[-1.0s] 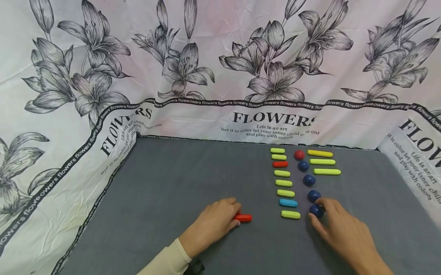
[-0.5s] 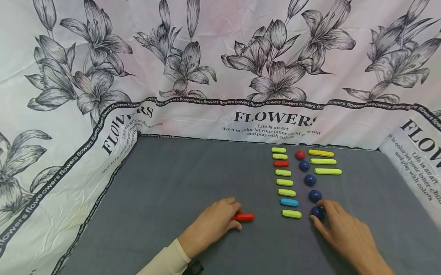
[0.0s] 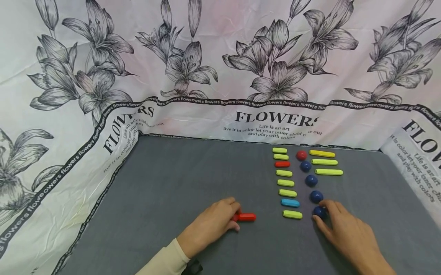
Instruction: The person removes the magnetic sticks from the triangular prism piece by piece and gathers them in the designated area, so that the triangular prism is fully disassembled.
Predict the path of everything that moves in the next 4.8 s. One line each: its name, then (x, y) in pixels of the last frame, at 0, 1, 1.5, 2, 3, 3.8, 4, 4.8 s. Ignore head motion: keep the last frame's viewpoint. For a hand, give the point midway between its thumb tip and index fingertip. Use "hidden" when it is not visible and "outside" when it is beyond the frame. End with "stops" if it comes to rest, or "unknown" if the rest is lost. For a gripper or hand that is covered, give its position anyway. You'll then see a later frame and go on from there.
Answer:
short red magnetic stick: (247, 217) (251, 218) (251, 219) (250, 220) (289, 219) (292, 225) stops
right hand: (320, 212) (278, 218) (256, 220) (253, 221) (293, 223) (297, 230) stops

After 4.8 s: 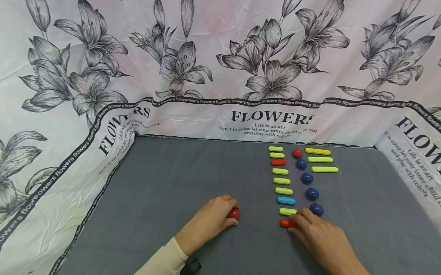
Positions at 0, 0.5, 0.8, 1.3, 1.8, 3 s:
red magnetic ball: (234, 214) (240, 219) (243, 222) (242, 224) (254, 222) (319, 224)
right hand: (292, 227) (267, 220) (251, 222) (244, 225) (257, 223) (320, 228)

